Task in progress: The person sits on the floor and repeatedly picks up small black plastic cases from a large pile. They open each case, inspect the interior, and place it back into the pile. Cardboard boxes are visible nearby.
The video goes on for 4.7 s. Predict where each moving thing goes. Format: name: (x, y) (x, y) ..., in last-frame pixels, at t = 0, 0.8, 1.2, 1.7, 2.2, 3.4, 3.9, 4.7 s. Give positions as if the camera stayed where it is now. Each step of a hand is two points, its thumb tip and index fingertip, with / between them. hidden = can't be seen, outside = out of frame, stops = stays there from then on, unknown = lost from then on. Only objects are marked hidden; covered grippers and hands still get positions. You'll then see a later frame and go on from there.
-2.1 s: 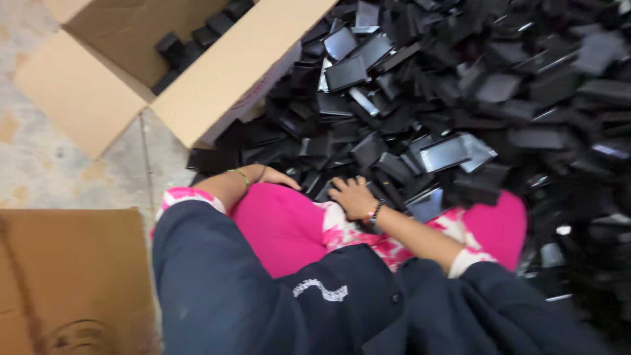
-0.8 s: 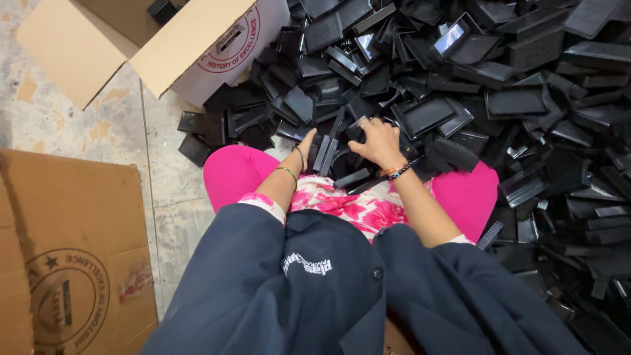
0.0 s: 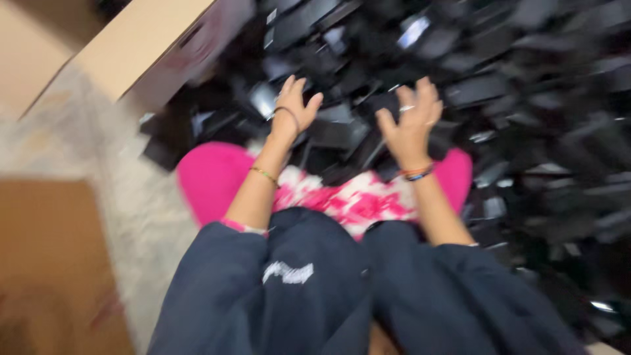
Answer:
black plastic case half: hidden hidden hidden hidden hidden (281, 57) (295, 126) (309, 123)
black plastic case half: hidden hidden hidden hidden hidden (380, 128) (368, 117) (323, 134)
left hand: (319, 96)/(300, 79) (249, 151)/(236, 152) (171, 141)/(148, 164) (210, 129)/(191, 139) (289, 117)/(275, 116) (274, 62)/(278, 35) (274, 108)/(292, 96) (301, 122)/(308, 103)
right hand: (380, 115)/(399, 92) (365, 122)/(377, 92) (250, 114)/(241, 92) (219, 159)/(184, 131) (293, 129)/(289, 122) (381, 151)/(377, 127) (358, 132)/(373, 108) (312, 150)/(323, 120)

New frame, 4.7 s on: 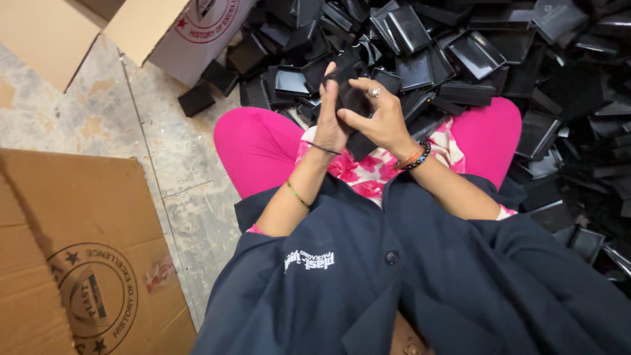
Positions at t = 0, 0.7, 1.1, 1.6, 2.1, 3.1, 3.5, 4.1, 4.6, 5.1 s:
black plastic case half: (337, 87) (228, 5) hidden hidden hidden hidden hidden hidden hidden hidden
black plastic case half: (353, 97) (234, 8) hidden hidden hidden hidden hidden hidden hidden hidden
black plastic case half: hidden hidden (404, 34) (409, 37) (333, 86) (328, 65) hidden hidden hidden hidden
black plastic case half: hidden hidden (399, 61) (468, 58) (357, 81) (334, 70) hidden hidden hidden hidden
black plastic case half: hidden hidden hidden hidden hidden hidden hidden (415, 48) (353, 84) (364, 79)
black ribbed case half: hidden hidden hidden hidden hidden hidden (470, 3) (429, 44) (364, 77) (371, 78)
left hand: (330, 86)/(335, 67) (246, 32)/(226, 13) (405, 27)/(419, 7) (400, 36)/(404, 14) (310, 68)/(326, 55) (332, 77)/(324, 50) outside (417, 11)/(434, 39) (334, 57)/(356, 54) (347, 56)/(367, 53)
right hand: (342, 114)/(352, 81) (371, 71)/(378, 52) (393, 81)/(411, 59) (464, 82)/(475, 60) (356, 109)/(364, 82) (344, 113)/(348, 92) (448, 21)/outside (418, 57)/(440, 37) (360, 89)/(370, 66) (363, 92)/(372, 69)

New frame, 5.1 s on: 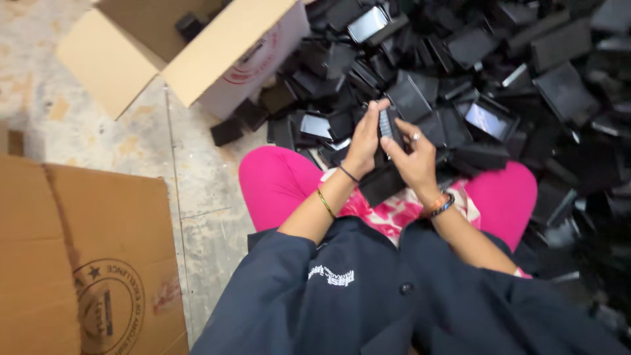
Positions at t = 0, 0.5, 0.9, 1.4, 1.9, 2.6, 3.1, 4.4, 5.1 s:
black plastic case half: (385, 128) (378, 129) outside hidden hidden hidden hidden hidden hidden
black ribbed case half: (391, 128) (379, 136) (265, 0) hidden hidden hidden hidden hidden hidden
black plastic case half: hidden hidden hidden hidden (369, 120) (362, 146) (375, 130) (380, 135) hidden
black ribbed case half: hidden hidden hidden hidden hidden (464, 49) (389, 127) (383, 142) hidden
left hand: (371, 106)/(389, 104) (366, 121)/(363, 119) (260, 9)/(234, 6) (373, 138)/(365, 118) (370, 129)/(365, 119) (361, 114)/(364, 119) (375, 108)/(384, 111) (374, 119)/(368, 122) (369, 72)/(365, 51)
right hand: (382, 141)/(393, 121) (386, 141)/(391, 138) (413, 123)/(421, 106) (454, 65)/(490, 55) (454, 95)/(455, 94) (447, 87)/(446, 55) (385, 135)/(388, 113) (382, 147)/(384, 136) (425, 82)/(436, 65)

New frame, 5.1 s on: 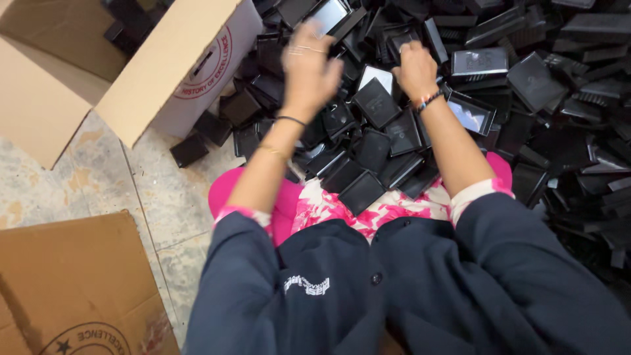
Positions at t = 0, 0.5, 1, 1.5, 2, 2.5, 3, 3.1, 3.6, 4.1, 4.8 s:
black plastic case half: hidden (377, 23) (358, 103) (344, 119) (341, 129) (326, 130) hidden hidden hidden hidden hidden
black plastic case half: (404, 47) (450, 101) (380, 104) (356, 125) (352, 139) (333, 138) hidden hidden hidden hidden hidden
black ribbed case half: hidden hidden hidden hidden hidden hidden hidden hidden hidden (394, 50) (339, 127)
black plastic case half: hidden hidden hidden hidden hidden hidden hidden hidden hidden (441, 105) (370, 117)
left hand: (333, 66)/(327, 44) (385, 28)/(383, 22) (367, 125)/(357, 95) (335, 114)/(341, 95) (322, 121)/(333, 103) (328, 135)/(322, 124) (183, 11)/outside (201, 5)/outside (369, 91)/(378, 68) (380, 60)/(384, 45) (357, 161)/(338, 100)
right hand: (393, 68)/(401, 49) (429, 120)/(454, 96) (370, 121)/(386, 102) (350, 147)/(358, 119) (342, 157)/(348, 128) (349, 149)/(353, 123) (379, 49)/(379, 22) (383, 36)/(374, 13) (456, 54)/(452, 51) (436, 131)/(446, 97) (381, 116)/(368, 108)

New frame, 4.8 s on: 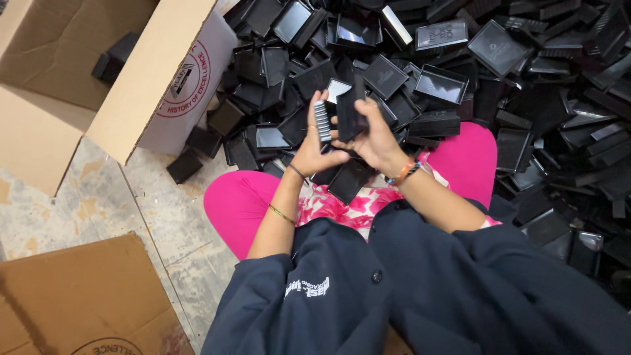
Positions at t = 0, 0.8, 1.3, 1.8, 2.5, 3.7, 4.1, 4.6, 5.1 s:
black plastic case half: (350, 108) (329, 118) (325, 137) hidden hidden hidden hidden hidden hidden
black plastic case half: hidden hidden hidden (381, 73) (390, 133) (337, 129) (321, 135) hidden hidden
black plastic case half: hidden hidden hidden hidden (440, 41) (327, 130) (315, 129) hidden hidden
glossy black case tray: (441, 85) (441, 85) (441, 85) (441, 85) (441, 85) (441, 85) (441, 85) (436, 83) (455, 109)
black plastic case half: hidden hidden hidden hidden hidden (401, 103) (401, 103) (401, 103) (417, 83)
left hand: (344, 152)/(317, 97) (300, 108)/(317, 91) (320, 136)/(312, 124) (171, 16)/(99, 16) (446, 63)/(433, 16) (322, 127)/(317, 109) (317, 129)/(300, 116) (295, 82)/(290, 68) (397, 113)/(415, 90)
right hand: (360, 105)/(348, 101) (329, 135)/(332, 108) (333, 153)/(329, 132) (370, 91)/(384, 56) (387, 151)/(396, 122) (346, 125)/(337, 127) (326, 152)/(327, 129) (429, 106)/(412, 76) (447, 121)/(478, 107)

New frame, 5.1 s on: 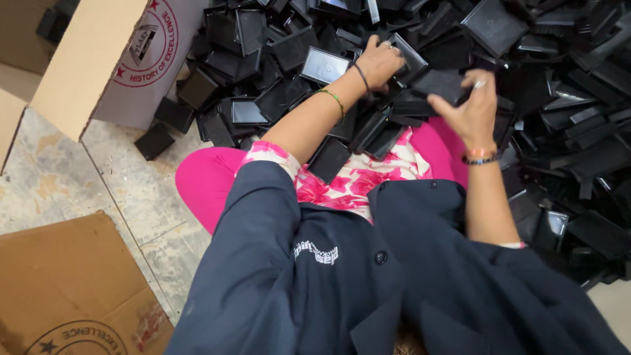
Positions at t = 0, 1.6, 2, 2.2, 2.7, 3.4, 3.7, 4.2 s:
glossy black case tray: (441, 87) (302, 112) hidden hidden hidden hidden hidden hidden
black plastic case half: (404, 57) (300, 102) hidden hidden hidden hidden hidden hidden
black ribbed case half: (418, 105) (418, 105) (418, 105) (417, 101) (427, 84) (358, 78) (332, 85) (320, 111)
black plastic case lid: hidden (364, 86) (364, 86) (364, 86) (371, 90) (346, 78) (323, 95) (316, 110)
left hand: (383, 88)/(401, 65) (288, 101)/(277, 93) (136, 7)/outside (294, 71)/(293, 54) (360, 118)/(378, 75) (345, 60)/(348, 55) (303, 73)/(327, 63) (296, 82)/(320, 87)
right hand: (432, 99)/(464, 86) (318, 118)/(315, 100) (395, 85)/(405, 64) (419, 106)/(435, 85) (423, 100)/(449, 75) (356, 93)/(369, 69) (339, 101)/(345, 77) (320, 129)/(328, 95)

